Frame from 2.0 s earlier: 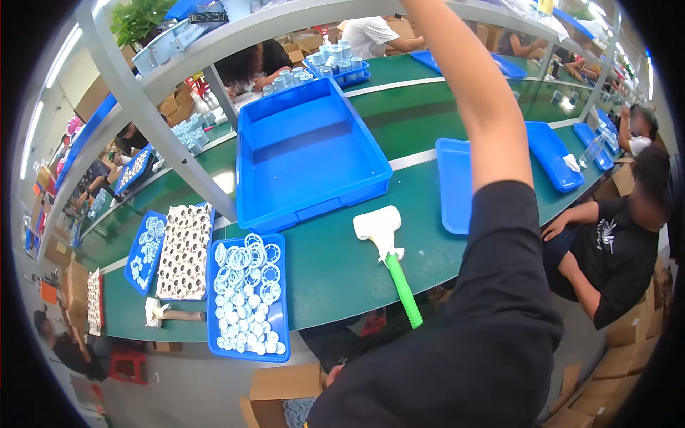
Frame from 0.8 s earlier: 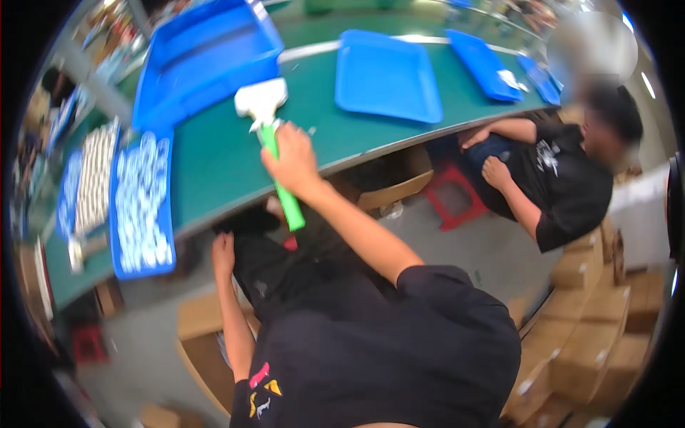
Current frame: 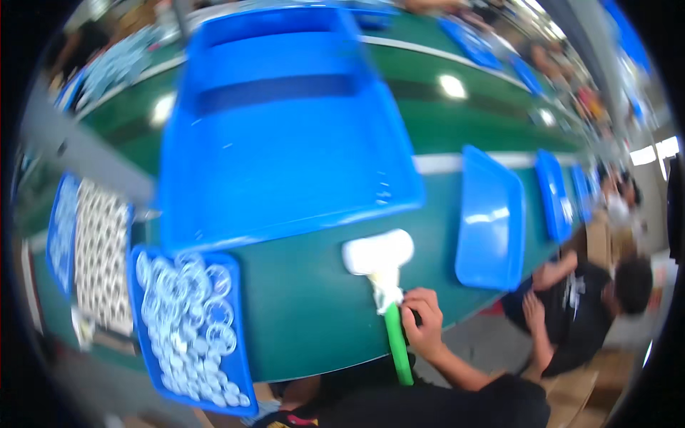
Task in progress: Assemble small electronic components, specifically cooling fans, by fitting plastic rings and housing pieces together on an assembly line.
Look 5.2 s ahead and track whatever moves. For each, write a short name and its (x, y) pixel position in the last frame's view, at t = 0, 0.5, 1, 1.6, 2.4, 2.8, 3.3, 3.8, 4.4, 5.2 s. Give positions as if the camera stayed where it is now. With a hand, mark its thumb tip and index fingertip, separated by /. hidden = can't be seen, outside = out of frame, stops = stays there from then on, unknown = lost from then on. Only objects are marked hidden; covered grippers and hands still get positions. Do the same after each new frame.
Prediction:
left hand: (300, 367)/(295, 358) (335, 307)/(326, 300) (335, 313)/(325, 311) (328, 318)/(320, 311) (347, 333)/(340, 327) (348, 327)/(342, 324) (338, 312)/(336, 314) stops
right hand: (407, 306)/(407, 306) (405, 279)/(406, 278) (501, 358)/(547, 319) unknown

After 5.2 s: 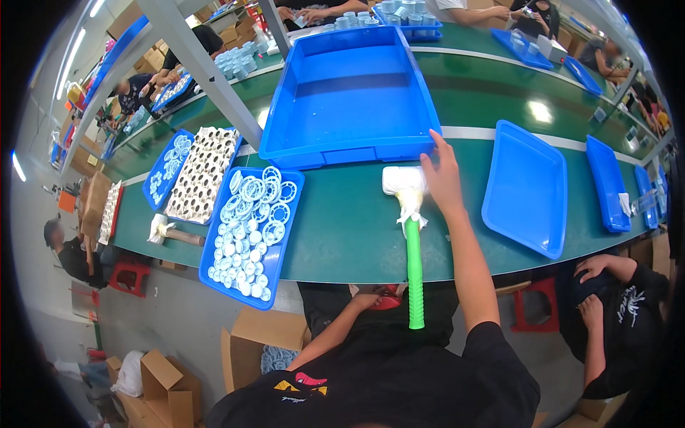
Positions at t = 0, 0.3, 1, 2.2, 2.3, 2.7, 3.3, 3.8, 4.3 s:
right hand: (426, 156)/(432, 130) (424, 157)/(432, 130) (424, 158)/(432, 131) (424, 159)/(432, 131) (422, 159)/(431, 131) (425, 153)/(445, 132) (427, 155)/(442, 143) (424, 152)/(438, 141) (419, 154)/(431, 147)

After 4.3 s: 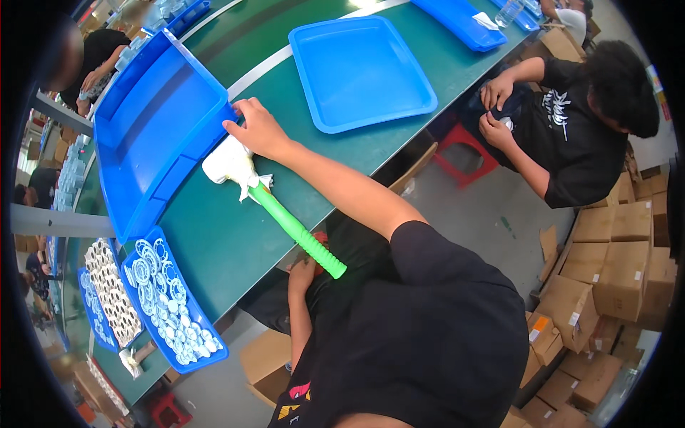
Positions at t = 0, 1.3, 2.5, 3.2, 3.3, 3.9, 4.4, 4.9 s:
left hand: (312, 257)/(310, 257) (164, 412)/(149, 386) outside (166, 389)/(172, 390) (169, 388)/(176, 391) (150, 396)/(168, 401) outside outside
right hand: (226, 125)/(237, 109) (233, 126)/(238, 114) (252, 110)/(252, 108) (251, 108)/(252, 105) (252, 107)/(253, 105) (252, 105)/(253, 105) (247, 111)/(249, 111) (244, 112)/(247, 110)

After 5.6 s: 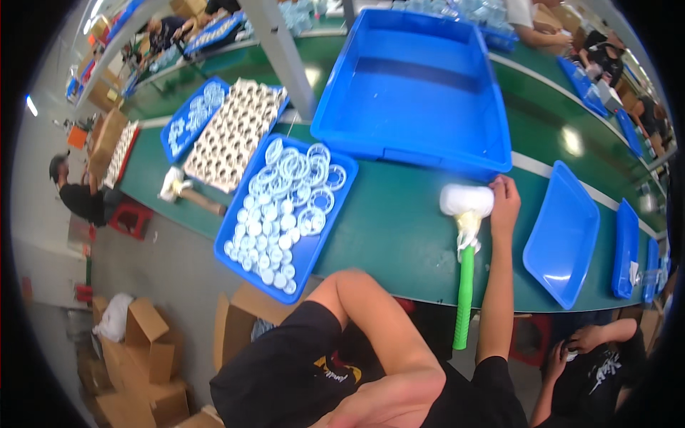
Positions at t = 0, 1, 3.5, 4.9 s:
left hand: (304, 409)/outside outside (170, 368)/(173, 368) outside/(516, 407)

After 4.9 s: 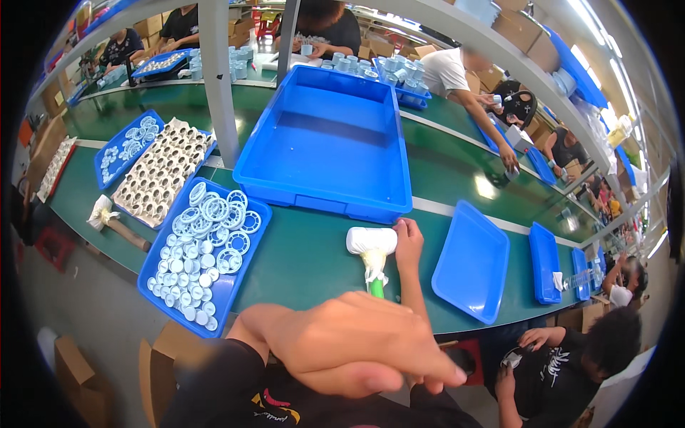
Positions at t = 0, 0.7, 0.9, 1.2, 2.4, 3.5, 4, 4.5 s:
left hand: (398, 380)/(445, 371) (358, 210)/(350, 220) stops

